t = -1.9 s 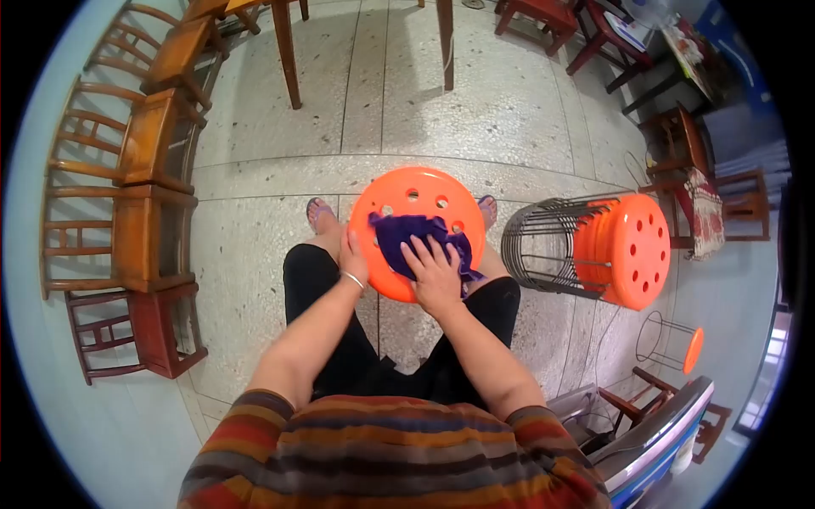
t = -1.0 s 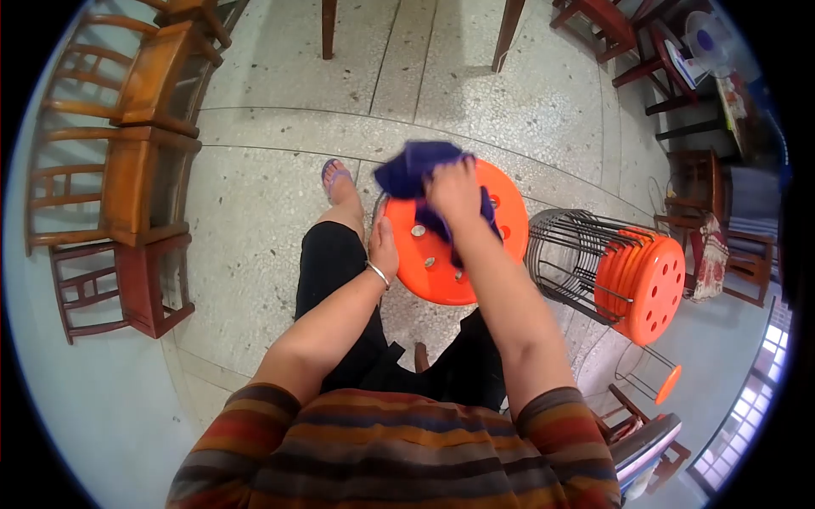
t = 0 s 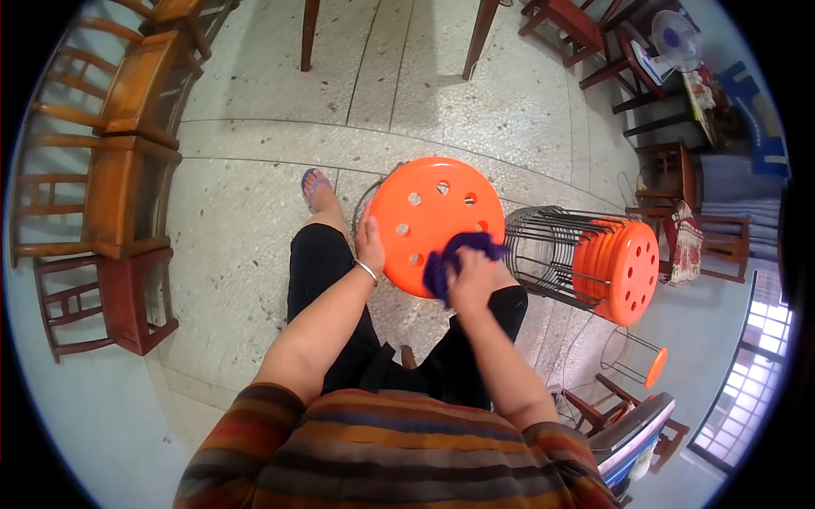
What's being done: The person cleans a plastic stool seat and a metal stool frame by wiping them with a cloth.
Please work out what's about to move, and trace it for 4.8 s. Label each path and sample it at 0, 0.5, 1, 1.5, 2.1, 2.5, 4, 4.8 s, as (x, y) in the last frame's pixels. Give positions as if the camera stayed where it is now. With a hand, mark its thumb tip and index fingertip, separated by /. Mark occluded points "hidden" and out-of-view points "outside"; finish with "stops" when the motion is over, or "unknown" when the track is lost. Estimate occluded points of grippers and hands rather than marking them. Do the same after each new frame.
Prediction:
orange stool with metal frame: (436, 225) (435, 228) (441, 223) (435, 229) (607, 468) (473, 302) (519, 328) (522, 325)
dark purple cloth: (458, 258) (456, 197) (413, 236) (459, 227) (648, 385) (535, 431) (546, 421) (561, 447)
left hand: (373, 215)/(374, 200) (360, 210)/(379, 198) (357, 206)/(379, 197) (381, 211)/(373, 203) outside/(375, 458) (357, 260)/(360, 221) (442, 382)/(443, 356) (456, 397)/(446, 360)
right hand: (449, 265)/(458, 252) (467, 170)/(473, 160) (392, 232)/(395, 218) (498, 227)/(503, 227) (719, 396)/(730, 348) (538, 442)/(574, 432) (546, 404)/(539, 374) (551, 425)/(581, 408)

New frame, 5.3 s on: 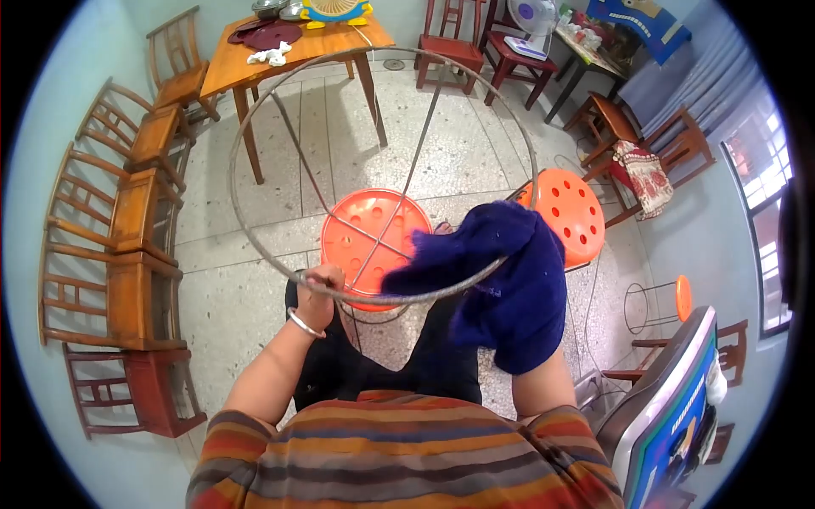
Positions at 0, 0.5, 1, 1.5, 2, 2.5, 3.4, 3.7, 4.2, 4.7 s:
orange stool with metal frame: (378, 238) (375, 225) (374, 237) (393, 248) (399, 218) (389, 223) (390, 243) (396, 252) (378, 250) (370, 256)
dark purple cloth: (503, 277) (495, 271) (452, 321) (525, 304) (445, 258) (424, 287) (462, 284) (501, 294) (447, 284) (448, 268)
left hand: (314, 278)/(334, 291) (300, 271)/(327, 290) (325, 275)/(323, 293) (271, 306)/(260, 274) (350, 295)/(318, 272) (353, 281)/(320, 262) (311, 303)/(270, 263) (398, 305)/(371, 295) (392, 314)/(354, 321) (371, 307)/(338, 309)
right hand: (434, 255)/(438, 224) (415, 260)/(424, 225) (402, 320)/(420, 301) (499, 268)/(499, 260) (443, 245)/(434, 231) (418, 264)/(410, 265) (427, 288)/(437, 272) (465, 297)/(472, 285) (413, 317)/(407, 302) (413, 307)/(425, 304)

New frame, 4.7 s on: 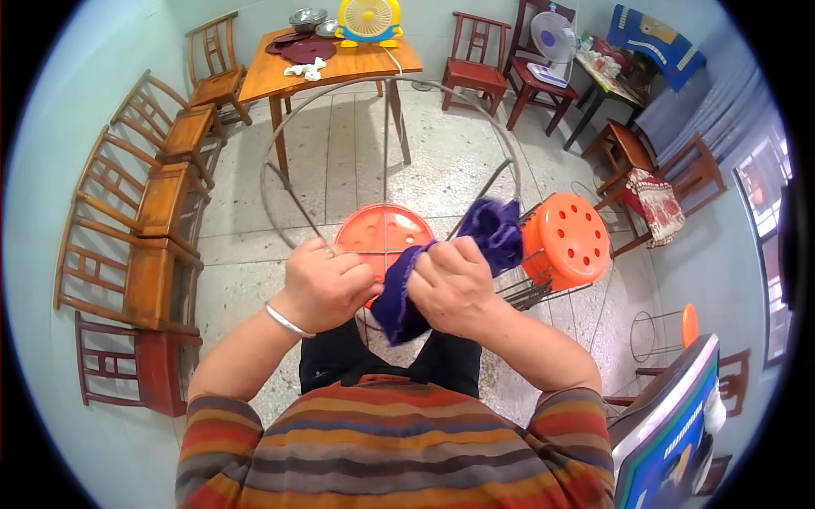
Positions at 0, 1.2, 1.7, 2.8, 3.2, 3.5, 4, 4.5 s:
orange stool with metal frame: (385, 247) (376, 251) (404, 237) (405, 248) (414, 247) (410, 248) (404, 243) (386, 245)
dark purple cloth: (446, 261) (480, 265) (438, 266) (477, 263) (506, 251) (443, 291) (485, 282) (451, 269)
left hand: (382, 289)/(355, 286) (310, 284)/(284, 255) (396, 285)/(384, 275) (320, 277)/(291, 248) (388, 308)/(366, 298) (350, 311)/(309, 284) (354, 301)/(308, 272) (303, 277)/(272, 243)
right hand: (415, 290)/(425, 288) (488, 274)/(487, 269) (425, 285)/(427, 283) (519, 234)/(518, 229) (466, 299)/(470, 296) (482, 277)/(491, 272) (393, 298)/(404, 302) (498, 273)/(491, 260)

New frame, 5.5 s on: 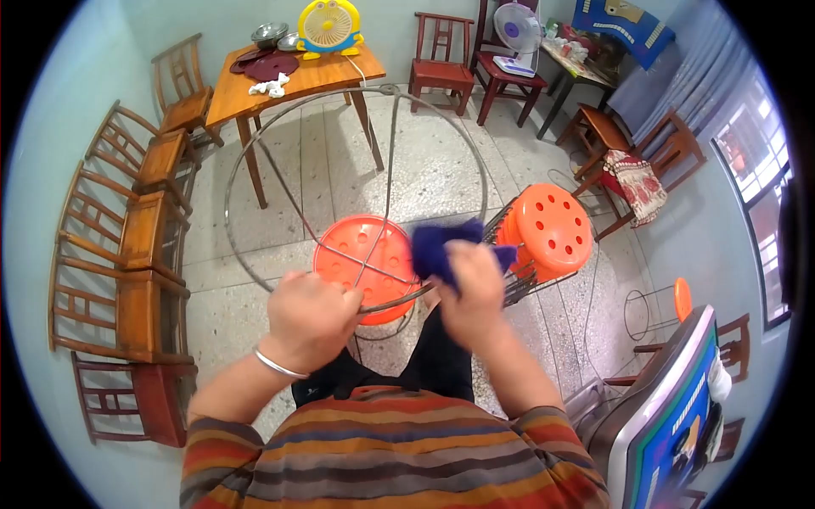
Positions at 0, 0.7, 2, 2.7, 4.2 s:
dark purple cloth: (448, 251) (501, 260) (430, 288) (389, 320) (493, 238)
left hand: (356, 309)/(348, 305) (345, 330)/(309, 322) (306, 328)/(261, 310) (340, 351)/(348, 313) (306, 323)/(269, 299)
right hand: (433, 280)/(439, 254) (544, 251)/(520, 220) (432, 315)/(417, 284) (386, 325)/(383, 306) (480, 205)/(462, 202)

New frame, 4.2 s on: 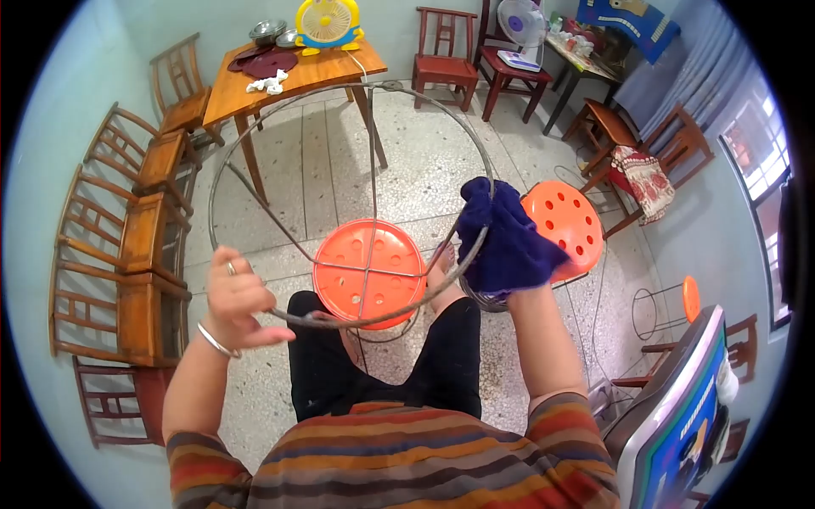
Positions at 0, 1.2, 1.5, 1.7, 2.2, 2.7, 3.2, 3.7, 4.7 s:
orange stool with metal frame: (369, 266) (361, 250) (363, 252) (358, 254) (354, 248) (367, 252) (365, 255) (358, 267) (349, 262)
dark purple cloth: (504, 242) (387, 294) (390, 310) (397, 306) (410, 291) (397, 314) (458, 273) (458, 192) (447, 248)
left hand: (299, 337)/(259, 310) (331, 320)/(312, 312) (351, 334)/(333, 325) (333, 310)/(317, 299) (326, 318)/(309, 307) (326, 307)/(307, 300) (386, 321)/(376, 304) (338, 291)/(311, 288) (355, 295)/(339, 271)
right hand: (491, 206)/(471, 202) (386, 311)/(389, 285) (391, 328)/(392, 314) (389, 317)/(389, 293) (402, 302)/(389, 293) (394, 327)/(392, 311) (411, 315)/(421, 281) (442, 213)/(454, 183) (504, 224)/(487, 205)

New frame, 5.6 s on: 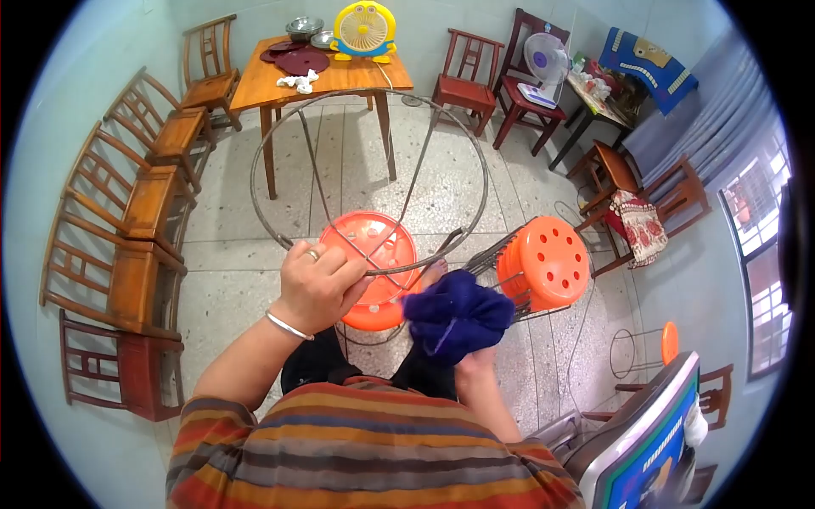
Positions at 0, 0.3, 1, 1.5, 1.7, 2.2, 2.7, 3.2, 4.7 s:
orange stool with metal frame: (369, 257) (364, 254) (370, 249) (373, 255) (372, 252) (372, 265) (373, 270) (383, 266) (387, 274)
dark purple cloth: (456, 317) (465, 254) (399, 299) (431, 251) (402, 285) (437, 298) (448, 290) (420, 309) (429, 301)
left hand: (364, 276)/(357, 272) (364, 287)/(361, 279) (358, 288)/(355, 290) (360, 279)/(349, 276) (353, 275)/(341, 271) (313, 288)/(288, 274) (369, 317)/(348, 312) (399, 306)/(377, 307) (337, 293)/(347, 275)
right hand: (480, 286)/(465, 276) (434, 271)/(446, 244) (406, 300)/(401, 293) (430, 255)/(432, 234) (397, 288)/(392, 276) (438, 291)/(428, 259) (484, 239)/(466, 242) (430, 284)/(415, 278) (463, 271)/(438, 270)

